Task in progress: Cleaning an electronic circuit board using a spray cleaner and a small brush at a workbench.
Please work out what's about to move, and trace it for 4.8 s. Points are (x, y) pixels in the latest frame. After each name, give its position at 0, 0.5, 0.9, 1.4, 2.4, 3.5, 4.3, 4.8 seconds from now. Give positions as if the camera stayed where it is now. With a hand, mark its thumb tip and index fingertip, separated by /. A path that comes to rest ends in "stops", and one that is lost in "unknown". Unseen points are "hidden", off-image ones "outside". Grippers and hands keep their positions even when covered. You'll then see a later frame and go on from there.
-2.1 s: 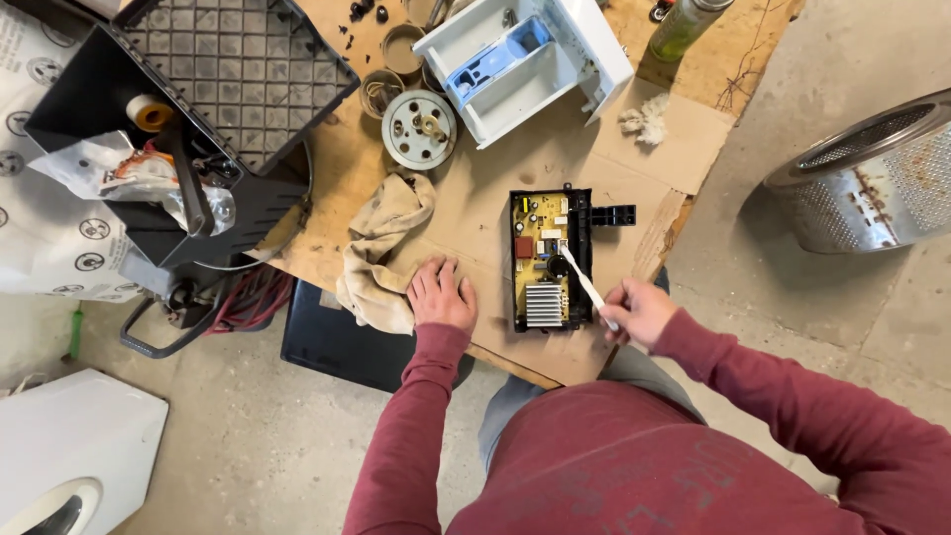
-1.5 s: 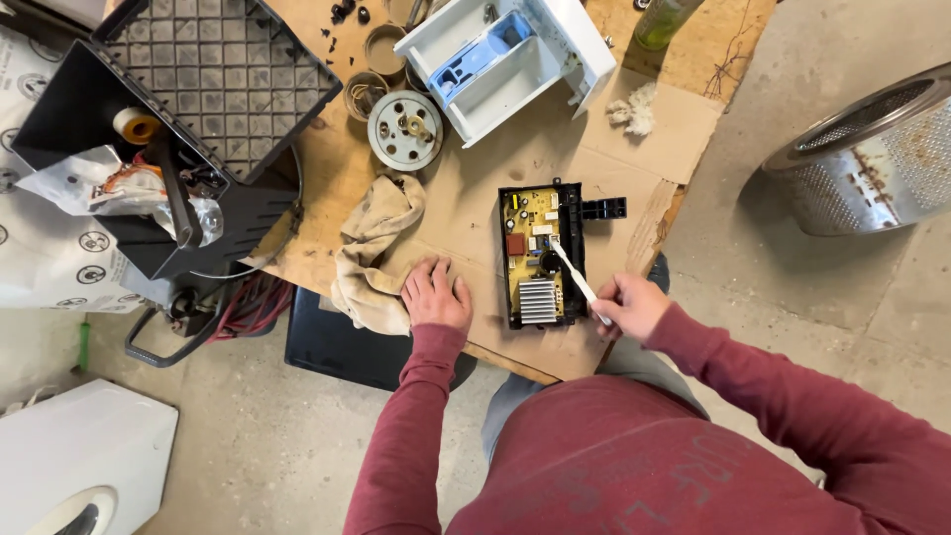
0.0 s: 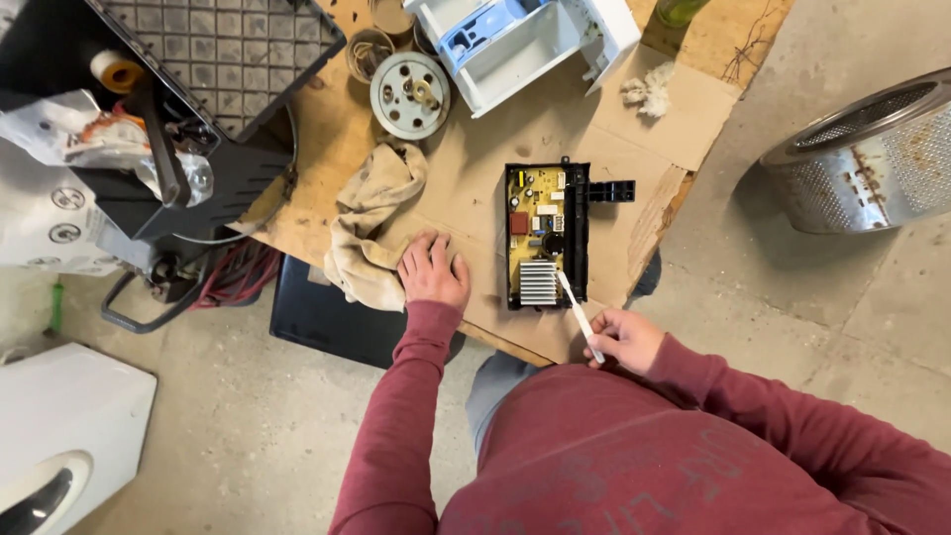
white toothbrush: (580, 315) (564, 300) (567, 309) (583, 283) (592, 251) (595, 270) (600, 268) (586, 266)
right hand: (593, 341)/(592, 340) (567, 324)/(566, 325) (570, 326)/(567, 326) (598, 303)/(592, 302) (621, 253)/(620, 249) (625, 275)/(626, 279) (625, 261)/(621, 253) (601, 251)/(596, 245)

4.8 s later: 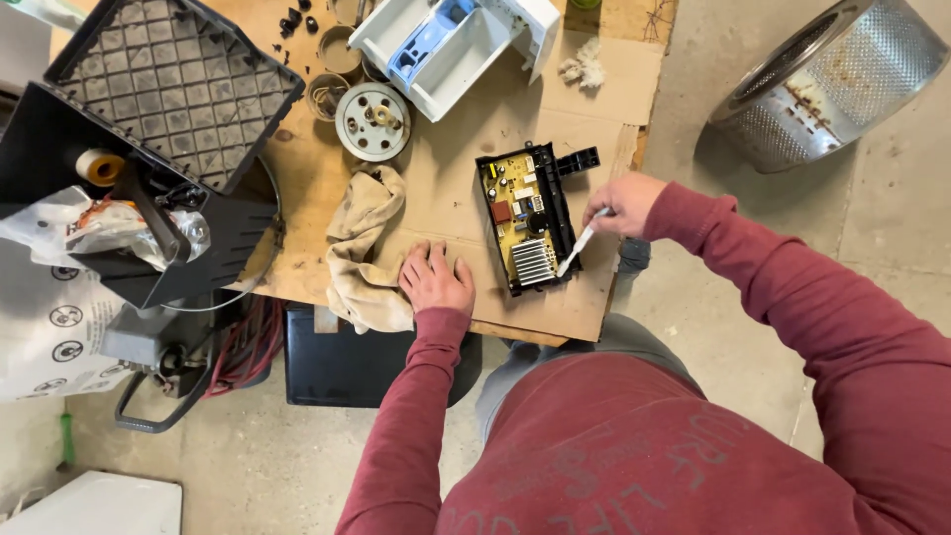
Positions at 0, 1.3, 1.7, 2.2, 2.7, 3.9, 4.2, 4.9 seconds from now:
white toothbrush: (582, 241) (606, 228) (506, 252) (501, 248) (494, 245) (493, 228) (493, 234) (490, 187)
left hand: (459, 260)/(439, 242) (493, 268)/(441, 243) (487, 268)/(441, 244) (478, 265)/(441, 245) stops
right hand: (593, 223)/(587, 220) (632, 229)/(632, 225) (500, 228)/(497, 224) (496, 233)/(493, 228) (489, 239)/(488, 232) (489, 221)/(490, 216) (489, 224)/(487, 221) (495, 163)/(493, 159)

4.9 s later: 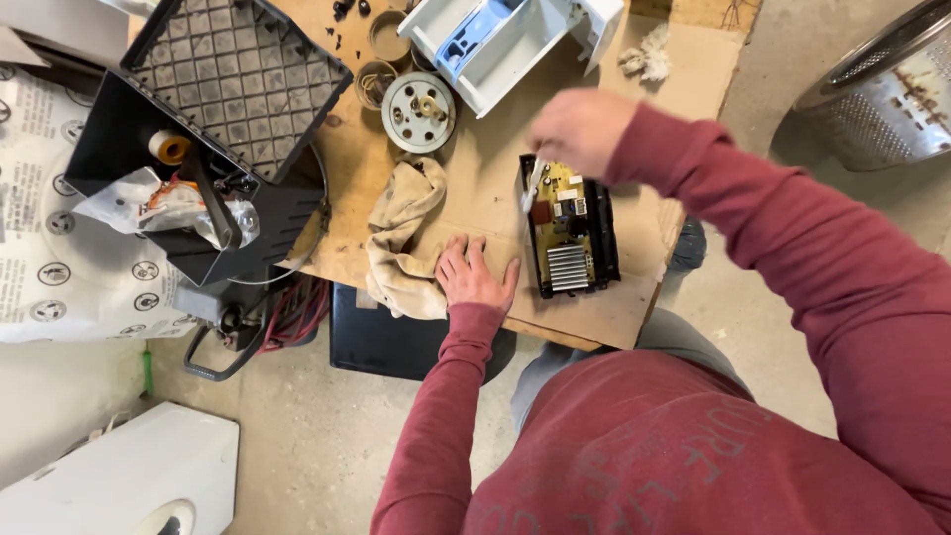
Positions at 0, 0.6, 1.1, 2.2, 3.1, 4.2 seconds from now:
white toothbrush: (533, 181) (648, 180) (884, 106) (544, 228) (574, 221) (594, 188)
right hand: (541, 156)/(540, 151) (712, 167)/(709, 158) (914, 117)/(906, 117) (552, 206)/(557, 200) (601, 202)/(601, 202) (607, 169)/(619, 169)

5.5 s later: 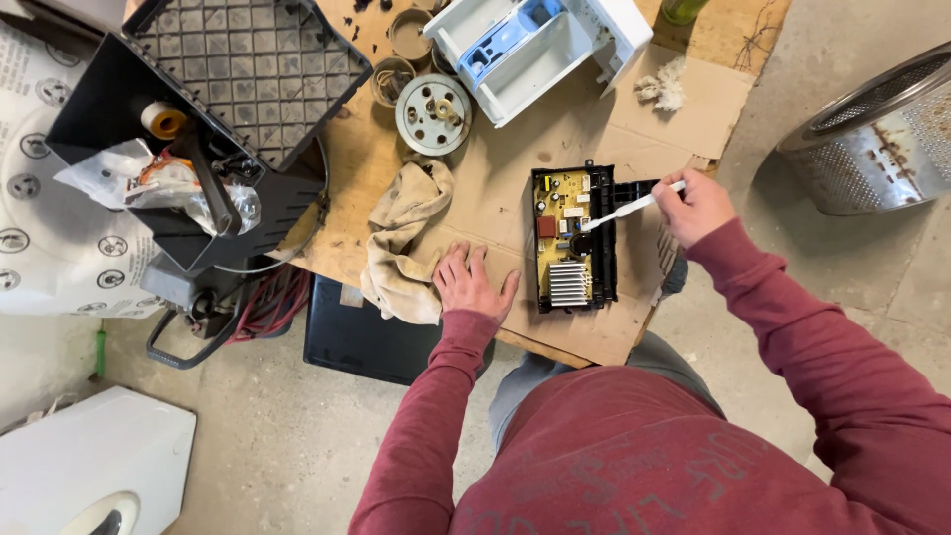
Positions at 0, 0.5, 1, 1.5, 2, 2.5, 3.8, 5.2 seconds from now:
white toothbrush: (632, 207) (630, 207) (634, 203) (600, 173) (588, 186) (582, 184) (616, 143) (607, 141)
right hand: (660, 186)/(662, 193) (661, 185)/(662, 191) (659, 183)/(662, 193) (602, 151)/(602, 136) (588, 156)/(585, 142) (580, 156)/(576, 142) (634, 113)/(635, 106) (617, 113)/(619, 110)

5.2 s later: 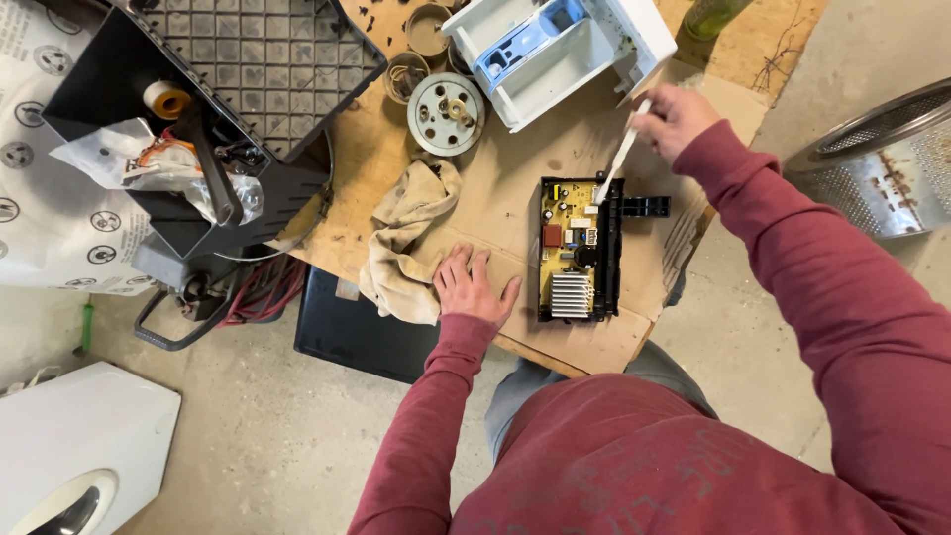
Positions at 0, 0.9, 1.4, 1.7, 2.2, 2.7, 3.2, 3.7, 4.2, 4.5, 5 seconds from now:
white toothbrush: (623, 152) (619, 152) (636, 172) (645, 192) (662, 293) (669, 256) (664, 231) (675, 231) (671, 233) (687, 227) (670, 231)
circuit board in black plastic housing: (580, 250) (580, 250) (580, 250) (580, 250) (550, 272) (564, 242) (568, 233) stops
left hand: (516, 279)/(485, 252) (516, 280)/(484, 250) (515, 282)/(481, 250) (538, 320)/(512, 270) (495, 271)/(469, 225) (530, 292)/(492, 210) stops
right hand: (635, 124)/(637, 121) (629, 122)/(626, 116) (656, 141)/(653, 133) (673, 162)/(671, 155) (691, 280)/(691, 273) (699, 242)/(702, 237) (696, 216)/(701, 208) (702, 217)/(709, 210) (703, 215)/(712, 206) (722, 213)/(729, 207) (707, 211)/(717, 207)

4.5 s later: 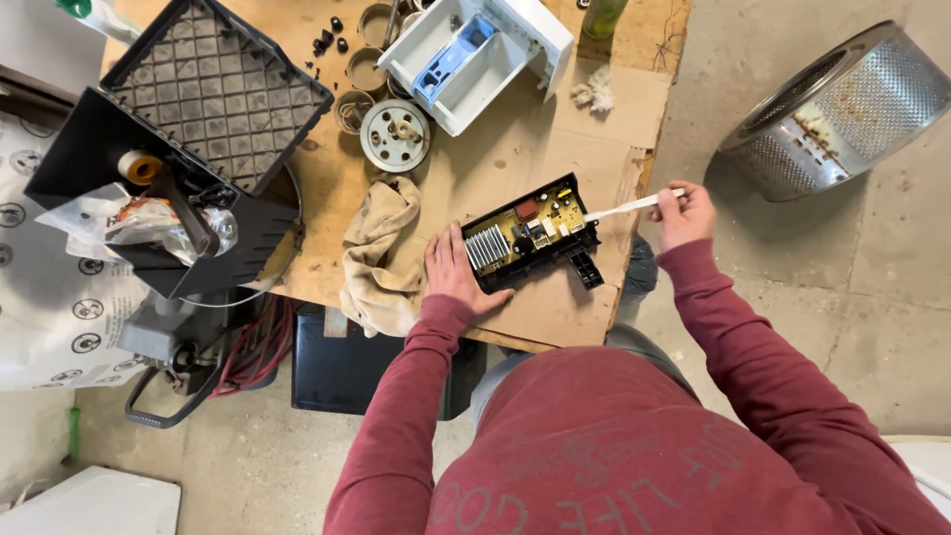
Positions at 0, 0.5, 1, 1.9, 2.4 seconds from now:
white toothbrush: (633, 205) (619, 211) (639, 200) (580, 162) (580, 162)
green aerosol spray can: (603, 16) (603, 16) (603, 16) outside (635, 188)
right hand: (664, 191)/(669, 185) (650, 191)/(658, 187) (666, 182)/(671, 179) (599, 11)/outside (631, 214)/(617, 154)

